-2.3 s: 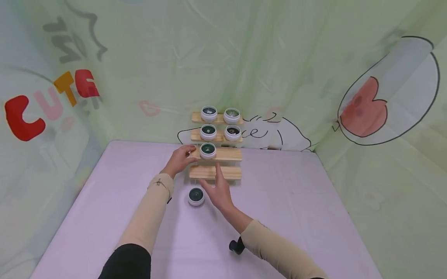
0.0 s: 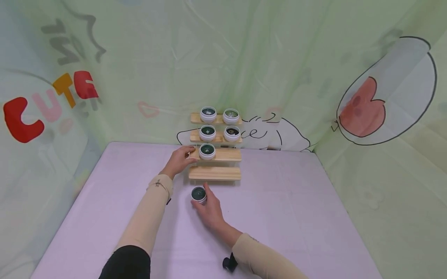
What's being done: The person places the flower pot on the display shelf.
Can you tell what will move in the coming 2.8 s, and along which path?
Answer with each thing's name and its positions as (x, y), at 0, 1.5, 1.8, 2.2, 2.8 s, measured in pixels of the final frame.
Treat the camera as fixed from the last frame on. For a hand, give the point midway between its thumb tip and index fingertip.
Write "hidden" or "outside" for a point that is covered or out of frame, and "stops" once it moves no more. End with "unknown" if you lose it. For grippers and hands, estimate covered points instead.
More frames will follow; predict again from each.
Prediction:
small white flower pot with dark green plant: (198, 195) (231, 161) (232, 157) (232, 154) (230, 152)
right hand: (209, 191) (242, 158) (242, 154) (243, 152) (242, 149)

